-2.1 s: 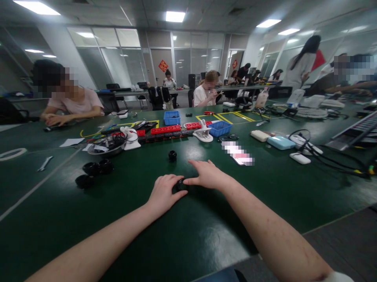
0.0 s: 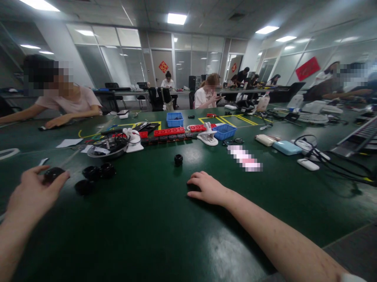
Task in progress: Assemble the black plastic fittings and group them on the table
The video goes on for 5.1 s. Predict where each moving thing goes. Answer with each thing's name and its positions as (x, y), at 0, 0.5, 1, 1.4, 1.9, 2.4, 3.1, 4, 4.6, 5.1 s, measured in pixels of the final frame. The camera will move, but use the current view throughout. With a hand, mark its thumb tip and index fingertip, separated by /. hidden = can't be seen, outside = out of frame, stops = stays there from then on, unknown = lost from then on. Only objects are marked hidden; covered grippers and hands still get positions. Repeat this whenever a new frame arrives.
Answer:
black plastic fitting: (178, 160) (178, 160) (178, 160) (178, 160) (178, 160) (178, 160) hidden hidden (176, 230) (178, 227)
right hand: (188, 195)/(187, 184) (189, 194)/(188, 185) (189, 194)/(187, 185) (189, 194)/(188, 185) (188, 190)/(187, 183) (186, 170)/(191, 155) unknown

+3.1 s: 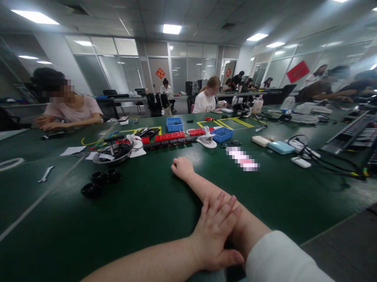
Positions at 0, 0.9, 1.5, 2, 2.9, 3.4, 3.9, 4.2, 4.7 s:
black plastic fitting: hidden hidden (182, 227) (183, 224) (184, 212) (185, 210) (186, 211) (185, 211) (185, 215)
left hand: (246, 267)/(239, 207) (202, 253)/(192, 206) (192, 247)/(178, 189) (183, 237)/(196, 212) (183, 223)/(188, 205) (185, 226)/(187, 203) (182, 220)/(185, 207) stops

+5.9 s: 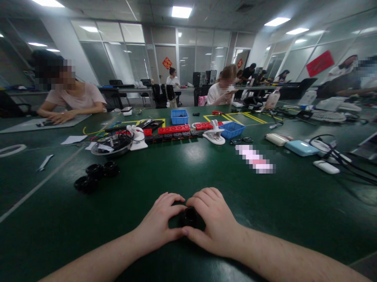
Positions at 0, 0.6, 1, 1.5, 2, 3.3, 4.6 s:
black plastic fitting: (190, 218) (186, 221) (184, 223) (186, 221) (188, 218) (185, 220) (181, 222)
right hand: (183, 229)/(187, 211) (191, 227)/(182, 218) (196, 227)/(187, 234) (195, 231)/(185, 218) (183, 231)/(184, 212) (196, 230)/(181, 226) (195, 228)/(185, 237)

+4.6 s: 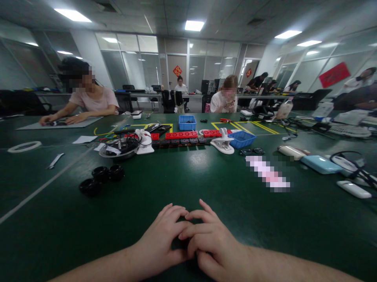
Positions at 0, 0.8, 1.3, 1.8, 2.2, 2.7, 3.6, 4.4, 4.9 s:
black plastic fitting: (186, 242) (193, 240) (186, 243) (192, 239) (193, 239) (191, 246) (195, 238) (191, 246) (195, 243)
right hand: (202, 253)/(191, 264) (194, 247)/(189, 239) (201, 257)/(190, 266) (191, 251)/(188, 225) (193, 247)/(189, 236) (201, 258)/(188, 256) (187, 254)/(192, 227) (205, 256)/(186, 253) (195, 267)/(188, 233)

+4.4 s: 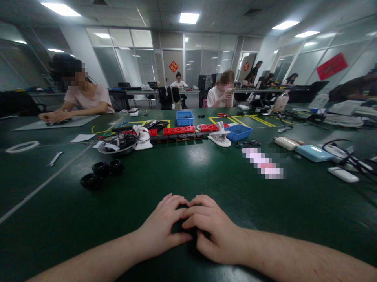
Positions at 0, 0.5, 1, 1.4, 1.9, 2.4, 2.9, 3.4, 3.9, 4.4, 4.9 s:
right hand: (201, 235)/(184, 233) (192, 242)/(185, 215) (196, 230)/(186, 227) (198, 235)/(191, 245) (201, 234)/(186, 230) (188, 228)/(188, 217) (198, 228)/(185, 231) (201, 222)/(184, 219) (191, 228)/(187, 220) (200, 235)/(185, 238) (202, 233)/(184, 224)

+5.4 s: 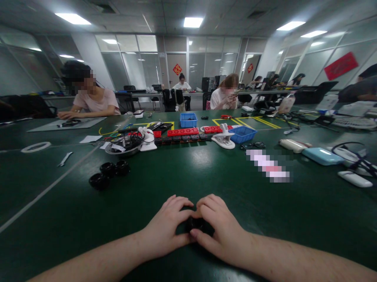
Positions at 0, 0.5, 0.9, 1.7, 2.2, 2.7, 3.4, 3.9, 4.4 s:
right hand: (194, 229)/(195, 223) (207, 236)/(191, 233) (208, 231)/(195, 235) (194, 231)/(196, 221) (207, 238)/(192, 232) (209, 232)/(193, 217) (201, 233)/(186, 219) (202, 235)/(180, 230) (192, 234)/(192, 214)

